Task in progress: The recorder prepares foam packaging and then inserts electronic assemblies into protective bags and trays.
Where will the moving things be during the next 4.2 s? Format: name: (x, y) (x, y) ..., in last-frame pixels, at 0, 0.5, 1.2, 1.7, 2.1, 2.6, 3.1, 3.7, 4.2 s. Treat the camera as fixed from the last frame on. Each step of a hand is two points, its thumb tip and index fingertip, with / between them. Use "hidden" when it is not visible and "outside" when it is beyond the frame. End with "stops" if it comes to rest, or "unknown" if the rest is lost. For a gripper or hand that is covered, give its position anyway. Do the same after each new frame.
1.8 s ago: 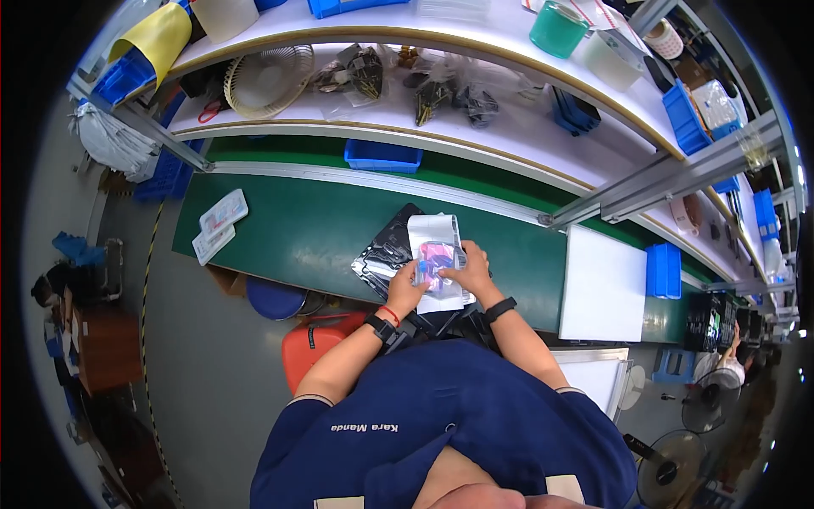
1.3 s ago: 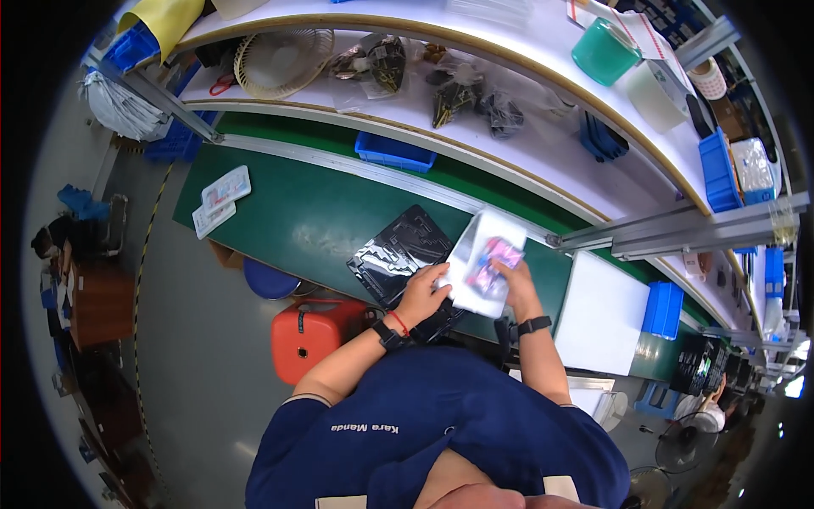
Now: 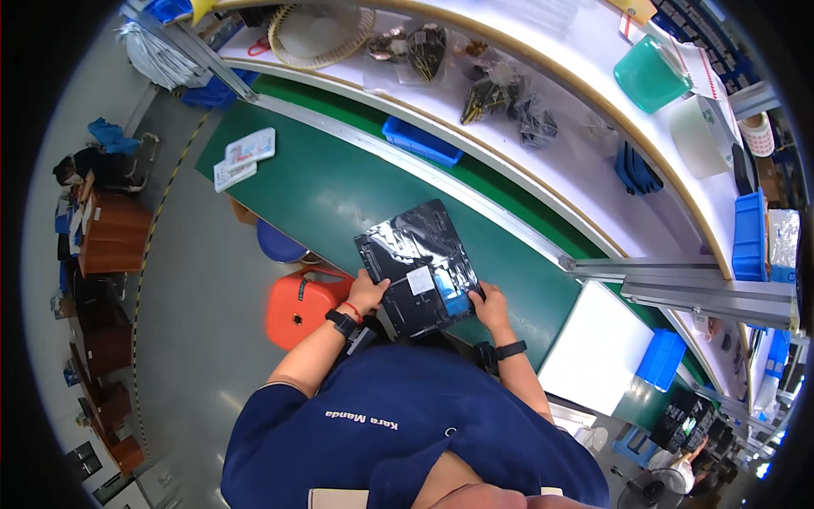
black plastic tray with white label: (418, 268) (413, 263) (414, 243) stops
stack of clear printed bags: (251, 148) (251, 148) (261, 150) (270, 153) (268, 137) (408, 261) (417, 296) (401, 305) (419, 285)
phone screen assembly with blue film: (450, 289) (424, 297) (424, 300) (424, 300) (424, 300) hidden hidden hidden hidden
left hand: (385, 280)/(369, 277) (379, 227)/(371, 217) (260, 173)/(253, 138) (266, 176)/(261, 143) (277, 154)/(267, 128) (397, 211)/(444, 237) (396, 309)/(440, 301) (379, 315)/(416, 317) (408, 283)/(413, 286)
right hand: (467, 296)/(477, 285) (449, 318)/(453, 322) (462, 326)/(472, 334) (451, 331)/(458, 336) (451, 309)/(459, 312) (422, 288)/(429, 284) (437, 300)/(441, 300) (514, 288)/(516, 288) (458, 277)/(461, 277)

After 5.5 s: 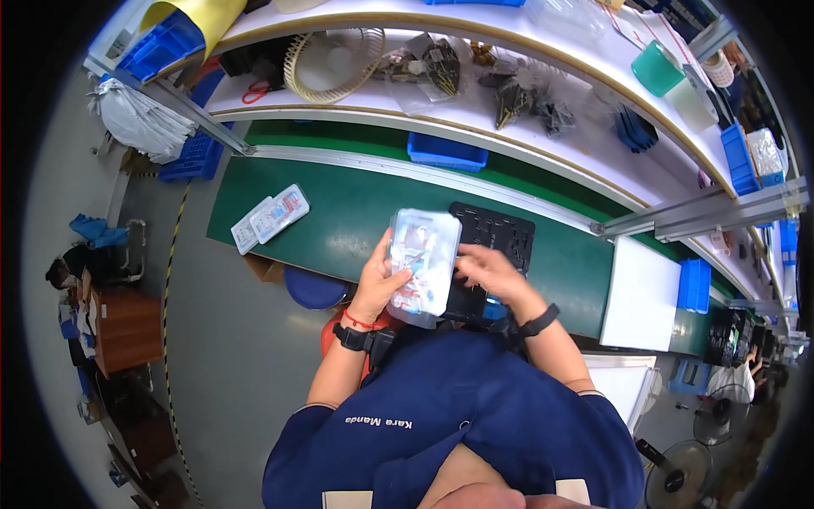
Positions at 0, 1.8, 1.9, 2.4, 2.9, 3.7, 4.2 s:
left hand: (410, 270)/(390, 230) (407, 259)/(419, 251) stops
right hand: (464, 257)/(461, 246) (494, 266)/(495, 257) (487, 298)/(481, 285) (493, 304)/(490, 291) (486, 269)/(488, 271) (465, 267)/(470, 267) (454, 270)/(453, 250)

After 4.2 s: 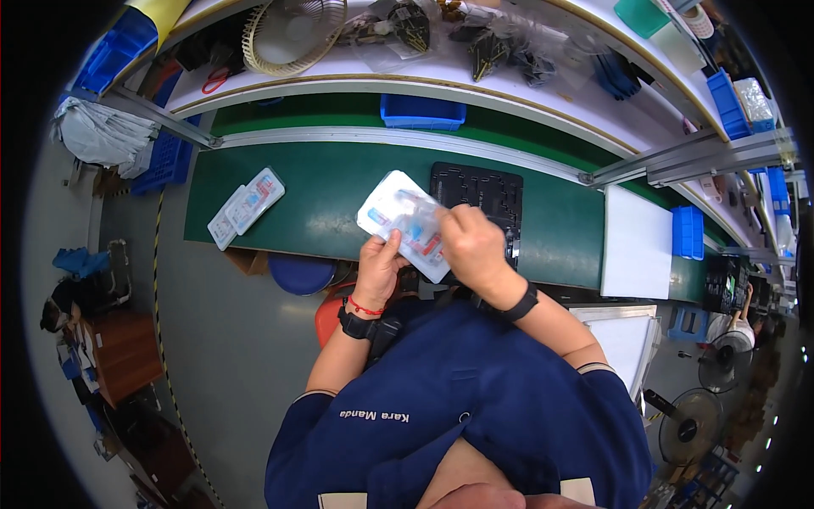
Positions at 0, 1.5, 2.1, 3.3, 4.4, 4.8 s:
black plastic tray with white label: (478, 204) (471, 225) (497, 214) (593, 247) (619, 247) (619, 247)
stack of clear printed bags: (404, 224) (375, 208) stops
phone screen assembly with blue film: hidden (484, 259) (504, 259) (591, 276) (599, 270) (623, 273)
clear printed bag: hidden hidden hidden hidden (364, 200) (399, 192)
left hand: (396, 230)/(409, 223) (409, 252)/(410, 248) (416, 238)/(417, 235) (387, 225)/(389, 212) (362, 214)/(365, 207) (392, 196)/(387, 200)
right hand: (449, 232)/(445, 211) (504, 244)/(510, 250) (529, 244)/(541, 236) (613, 272)/(620, 268) (593, 274)/(611, 261) (627, 270)/(635, 266)

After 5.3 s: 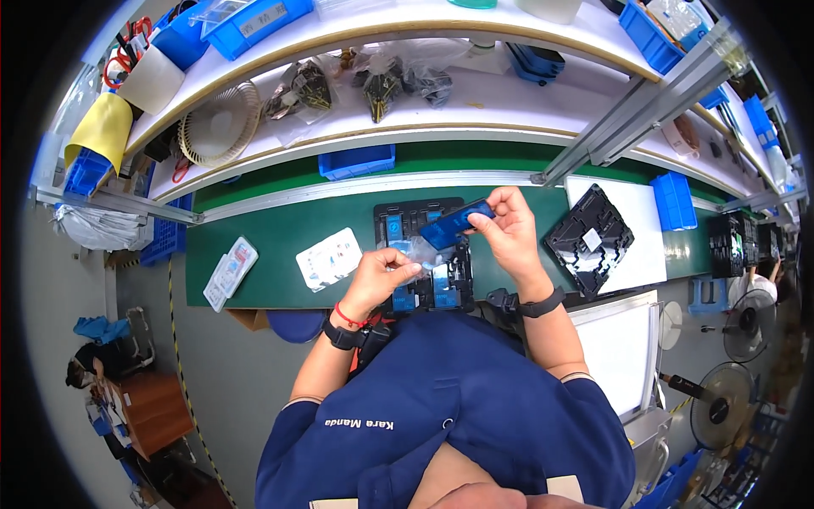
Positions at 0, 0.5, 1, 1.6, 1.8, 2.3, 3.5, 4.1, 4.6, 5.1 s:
stack of clear printed bags: (329, 260) (329, 260) (329, 260) (329, 260) (329, 260) (329, 260) (329, 260) (347, 259) (342, 255) (336, 257)
phone screen assembly with blue film: (455, 224) (428, 280) (486, 256) (516, 248) stops
phone screen assembly with blue film: (444, 286) (444, 286) (444, 286) (444, 286) (444, 286) (430, 256) (413, 305) (411, 311) (416, 305) (399, 291)
clear printed bag: (426, 253) (422, 284) (488, 245) (515, 246) stops
clear printed bag: hidden hidden hidden hidden hidden (339, 252) (365, 317) (375, 291) (379, 281) (376, 270)
left hand: (415, 267)/(411, 270) (406, 253)/(424, 261) (382, 260)/(376, 239) (336, 274)/(338, 268) (338, 269)/(339, 264) (344, 258)/(340, 260) (411, 286)/(419, 283) (332, 275)/(323, 253) (341, 273)/(334, 264) (403, 280)/(402, 261)
right hand: (475, 216)/(490, 204) (442, 245)/(446, 224) (500, 221)/(492, 227) (448, 280)/(447, 265) (445, 280)/(446, 263) (445, 248)/(452, 236) (432, 289)/(409, 272) (448, 293)/(439, 279) (452, 287)/(445, 271) (429, 272)/(419, 251)

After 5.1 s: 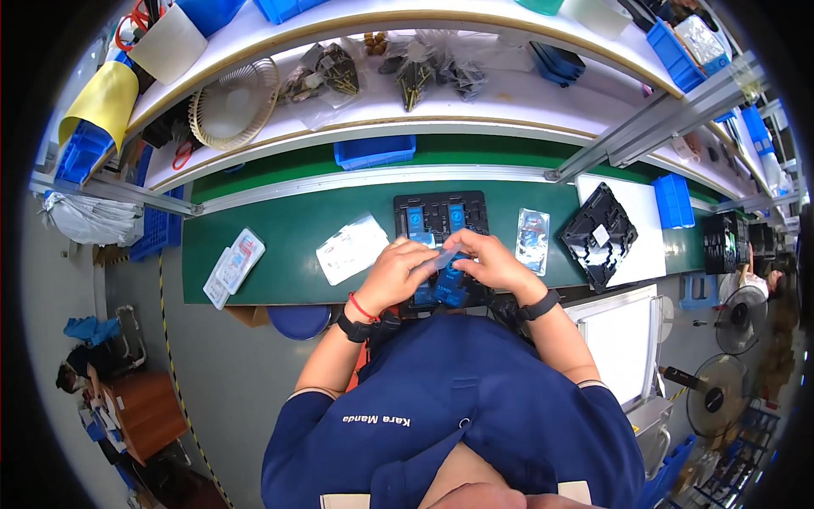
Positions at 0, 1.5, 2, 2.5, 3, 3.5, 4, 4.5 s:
phone screen assembly with blue film: (450, 282) (500, 254) (494, 264) (530, 240) (541, 234) stops
phone screen assembly with blue film: (457, 218) (457, 218) (457, 218) (457, 218) (462, 224) (459, 212) (455, 233) (473, 240)
clear printed bag: (440, 261) (489, 280) (502, 264) (531, 239) (541, 232) stops
clear printed bag: hidden hidden hidden hidden (363, 247) (395, 233) (435, 258) (471, 241)
left hand: (433, 272)/(432, 253) (453, 276)/(449, 275) (451, 260)/(455, 254) (360, 271)/(353, 254) (360, 263)/(357, 264) (381, 251)/(375, 253) (421, 263)/(421, 262) (443, 259)/(447, 243)
right hand: (458, 264)/(449, 242) (492, 234)/(491, 218) (479, 257)/(470, 246) (522, 224)/(533, 210) (454, 223)/(461, 203) (469, 203)/(477, 192) (461, 221)/(468, 211) (497, 223)/(487, 228)

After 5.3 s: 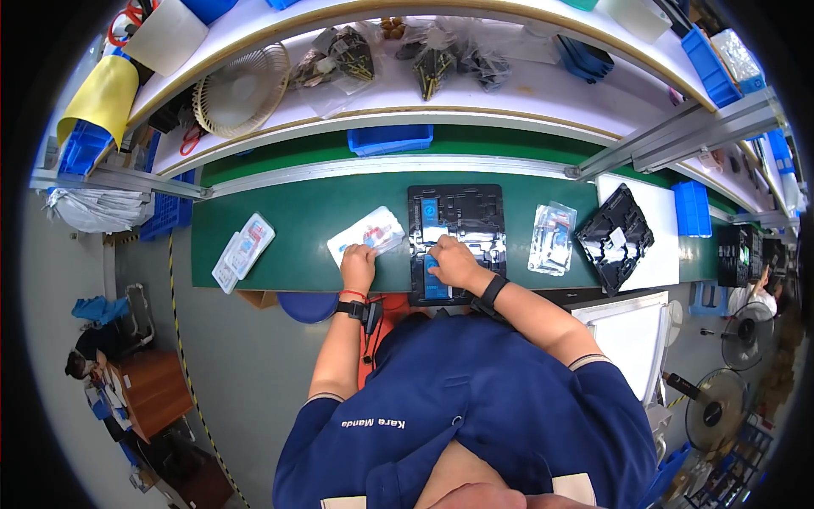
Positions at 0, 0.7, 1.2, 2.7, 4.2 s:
phone screen assembly with blue film: (435, 276) (453, 244) (471, 217) (420, 219) (463, 234)
clear printed bag: (371, 235) (353, 229) (401, 225) (464, 234) (473, 266)
left hand: (375, 252)/(369, 254) (346, 234)/(352, 236) (384, 240)/(381, 241) (440, 234)/(449, 230) (457, 252)/(458, 245)
right hand: (433, 269)/(433, 255) (461, 232)/(467, 223) (484, 205)/(494, 192) (487, 234)/(493, 223) (468, 240)/(506, 172)

